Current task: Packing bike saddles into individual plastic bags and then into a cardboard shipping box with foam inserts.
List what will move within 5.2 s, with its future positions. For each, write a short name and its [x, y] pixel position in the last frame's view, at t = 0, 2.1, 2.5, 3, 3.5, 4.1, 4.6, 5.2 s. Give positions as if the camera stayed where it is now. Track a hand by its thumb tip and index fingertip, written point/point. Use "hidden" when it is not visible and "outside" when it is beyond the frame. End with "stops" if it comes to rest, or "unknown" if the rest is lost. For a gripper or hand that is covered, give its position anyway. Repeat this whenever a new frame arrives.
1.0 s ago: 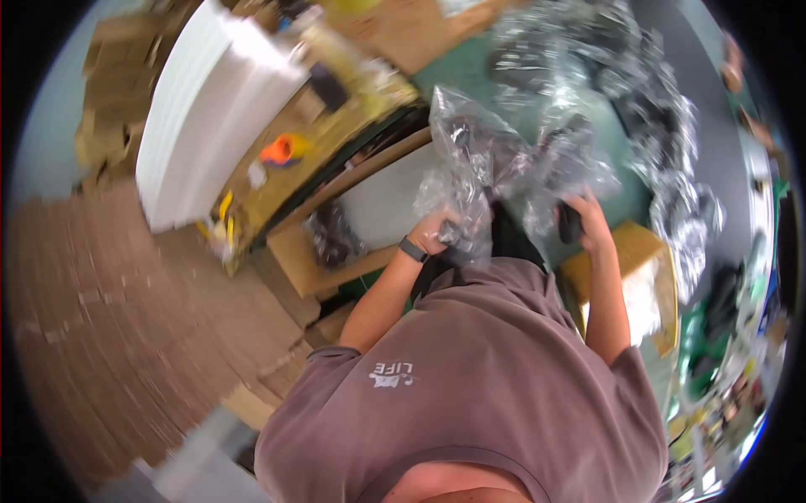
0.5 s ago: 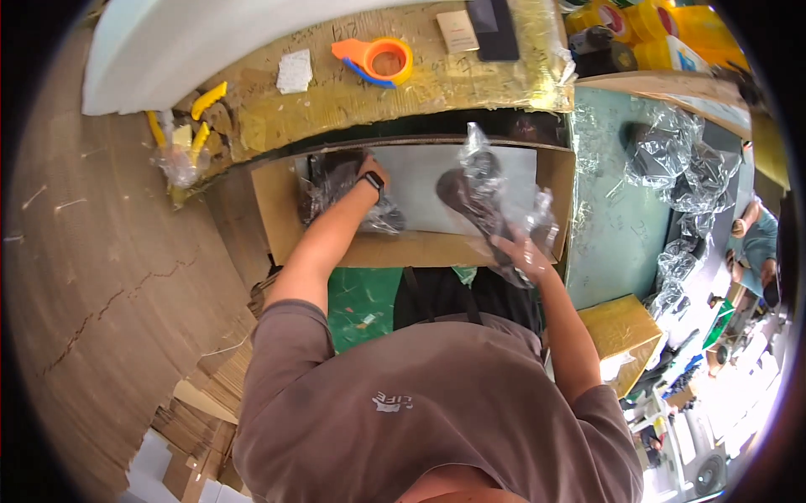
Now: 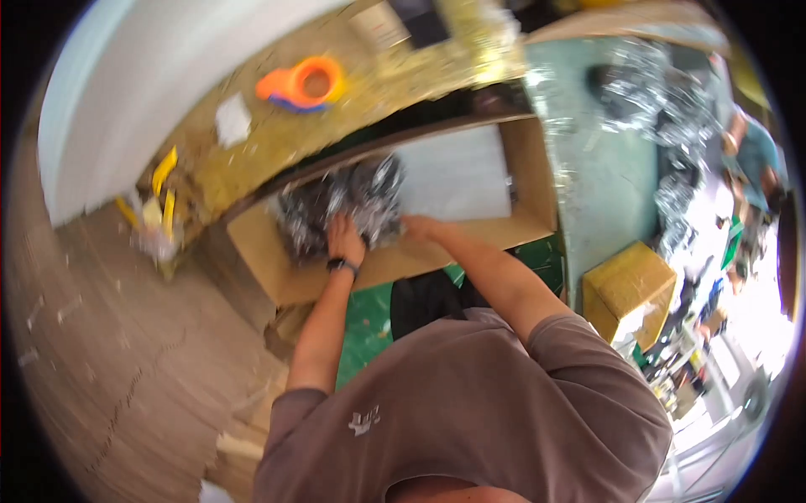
black bike saddle in plastic bag: [369, 199] [340, 211] stops
black bike saddle in plastic bag: hidden [408, 197] [380, 202] [390, 196] stops
black bike saddle in plastic bag: hidden [613, 182] [480, 191] [435, 183] [436, 172] stops
black bike saddle in plastic bag: hidden hidden [652, 83] [652, 83] [651, 70] [601, 168] [479, 216] [485, 177]
long cardboard shipping box: [397, 207] [397, 207] [397, 207] [397, 207] [397, 207] [397, 207] [397, 207] [379, 219]
left hand: [355, 232]/[348, 213] [404, 193]/[402, 190] [420, 201]/[419, 190] [423, 237]/[414, 215] [546, 239]/[546, 212] [525, 263]/[523, 240] [387, 276]/[376, 260] [255, 245]/[249, 248]
right hand: [401, 238]/[400, 219] [610, 216]/[624, 198] [513, 216]/[510, 215] [512, 181]/[504, 163] [669, 77]/[676, 83] [593, 190]/[620, 169] [505, 200]/[497, 181] [520, 166]/[554, 155]

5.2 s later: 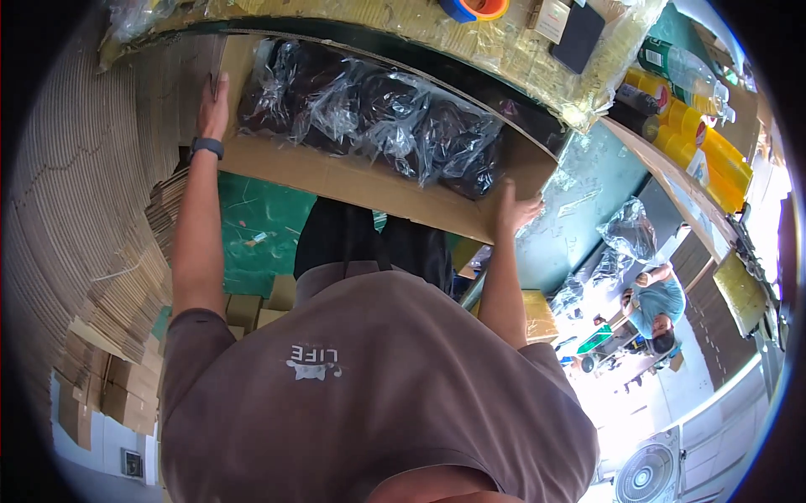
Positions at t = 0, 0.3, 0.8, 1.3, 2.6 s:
long cardboard shipping box: [375, 136] [363, 132] [370, 137] [377, 128] [366, 119]
left hand: [225, 79]/[207, 80] [255, 84]/[223, 81] [273, 201]/[270, 140] [325, 125]/[303, 98] [348, 122]/[383, 63]
right hand: [515, 181]/[546, 193] [435, 146]/[474, 149] [437, 235]/[455, 186] [462, 163]/[486, 147] [437, 37]/[461, 12]

